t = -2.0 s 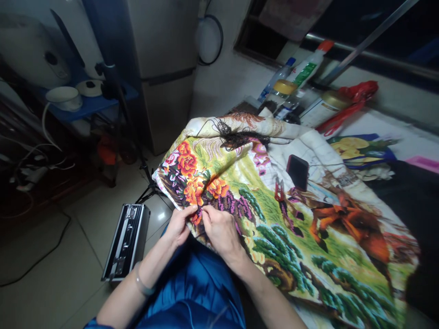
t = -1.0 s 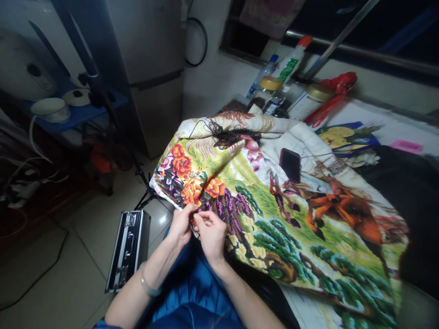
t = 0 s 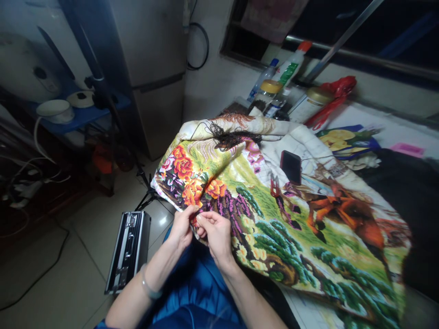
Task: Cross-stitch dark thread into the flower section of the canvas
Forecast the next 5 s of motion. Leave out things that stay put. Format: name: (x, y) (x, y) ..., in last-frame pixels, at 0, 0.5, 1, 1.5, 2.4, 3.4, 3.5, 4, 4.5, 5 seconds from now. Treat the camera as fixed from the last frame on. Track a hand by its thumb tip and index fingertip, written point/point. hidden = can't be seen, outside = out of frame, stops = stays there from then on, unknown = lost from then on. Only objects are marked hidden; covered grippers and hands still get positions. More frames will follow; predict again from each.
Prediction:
needle with dark thread: (197, 215) (197, 214) (198, 213) (199, 213) (316, 173) (245, 184) (248, 183) (205, 211) stops
left hand: (200, 206)/(194, 212) (202, 206)/(196, 210) (201, 205)/(195, 210) (202, 204)/(197, 208) (198, 204)/(196, 198) (198, 205)/(196, 198) (198, 206)/(197, 197) (200, 207)/(197, 202) stops
right hand: (197, 215)/(197, 217) (198, 214)/(197, 217) (199, 212)/(196, 215) (200, 211)/(201, 209) (341, 168)/(346, 190) (247, 183)/(245, 185) (250, 182)/(248, 181) (207, 212)/(203, 213) stops

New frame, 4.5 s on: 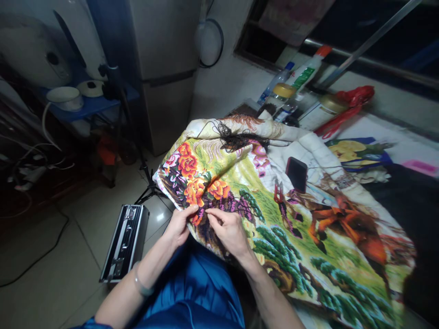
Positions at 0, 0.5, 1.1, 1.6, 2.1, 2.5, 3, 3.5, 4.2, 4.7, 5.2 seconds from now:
colorful cross-stitch canvas: (273, 213) (273, 212) (272, 212) (272, 212) (273, 212) (274, 213) (274, 224) (277, 221) (277, 214) stops
needle with dark thread: (205, 211) (205, 210) (205, 210) (205, 210) (204, 210) (198, 207) (242, 217) (325, 235) (206, 211) stops

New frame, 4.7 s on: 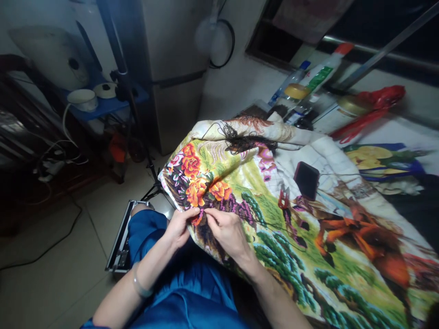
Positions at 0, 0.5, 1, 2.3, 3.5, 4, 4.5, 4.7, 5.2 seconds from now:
needle with dark thread: (204, 210) (204, 211) (202, 212) (221, 209) (203, 212) (197, 208) (355, 179) (210, 207) (261, 180)
right hand: (208, 213)/(199, 212) (208, 211)/(202, 213) (204, 211)/(201, 214) (224, 206)/(219, 208) (205, 211)/(201, 214) (201, 208)/(194, 209) (364, 171)/(345, 173) (213, 206)/(209, 207) (261, 182)/(259, 180)

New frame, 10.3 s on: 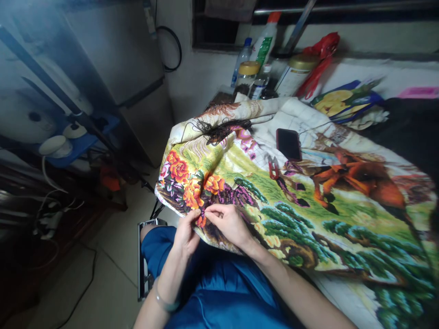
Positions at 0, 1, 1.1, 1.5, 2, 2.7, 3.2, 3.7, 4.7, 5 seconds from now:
needle with dark thread: (204, 212) (205, 211) (202, 210) (197, 207) (214, 199) (235, 189) (206, 212) (206, 212) (205, 211) (201, 207)

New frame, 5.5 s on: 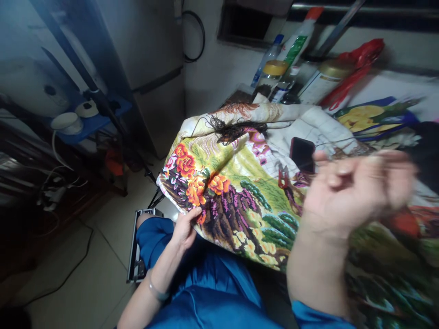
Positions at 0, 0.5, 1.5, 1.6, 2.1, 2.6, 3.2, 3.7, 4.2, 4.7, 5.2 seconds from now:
colorful cross-stitch canvas: (281, 198) (280, 197) (280, 197) (280, 196) (280, 197) (280, 197) (280, 199) (280, 202) (283, 206) (283, 206) (289, 208)
needle with dark thread: (316, 158) (206, 203) (208, 209) (207, 209) (205, 208) (206, 209) (207, 200) (198, 188) hidden hidden hidden
left hand: (203, 207)/(197, 195) (203, 207)/(198, 194) (204, 205)/(200, 198) (204, 205)/(200, 198) (204, 205)/(201, 200) (205, 206)/(202, 204) (204, 210)/(200, 201) (204, 212)/(199, 201) (183, 209)/(171, 206) (207, 214)/(204, 220) (205, 184)/(203, 188)
right hand: (337, 159)/(349, 162) (208, 200)/(205, 204) (211, 208)/(205, 212) (210, 208)/(205, 212) (208, 207)/(204, 212) (207, 206)/(206, 213) (211, 204)/(204, 200) (197, 194)/(199, 197) (227, 225)/(229, 233) (226, 210)/(223, 212) (159, 310)/(154, 275)

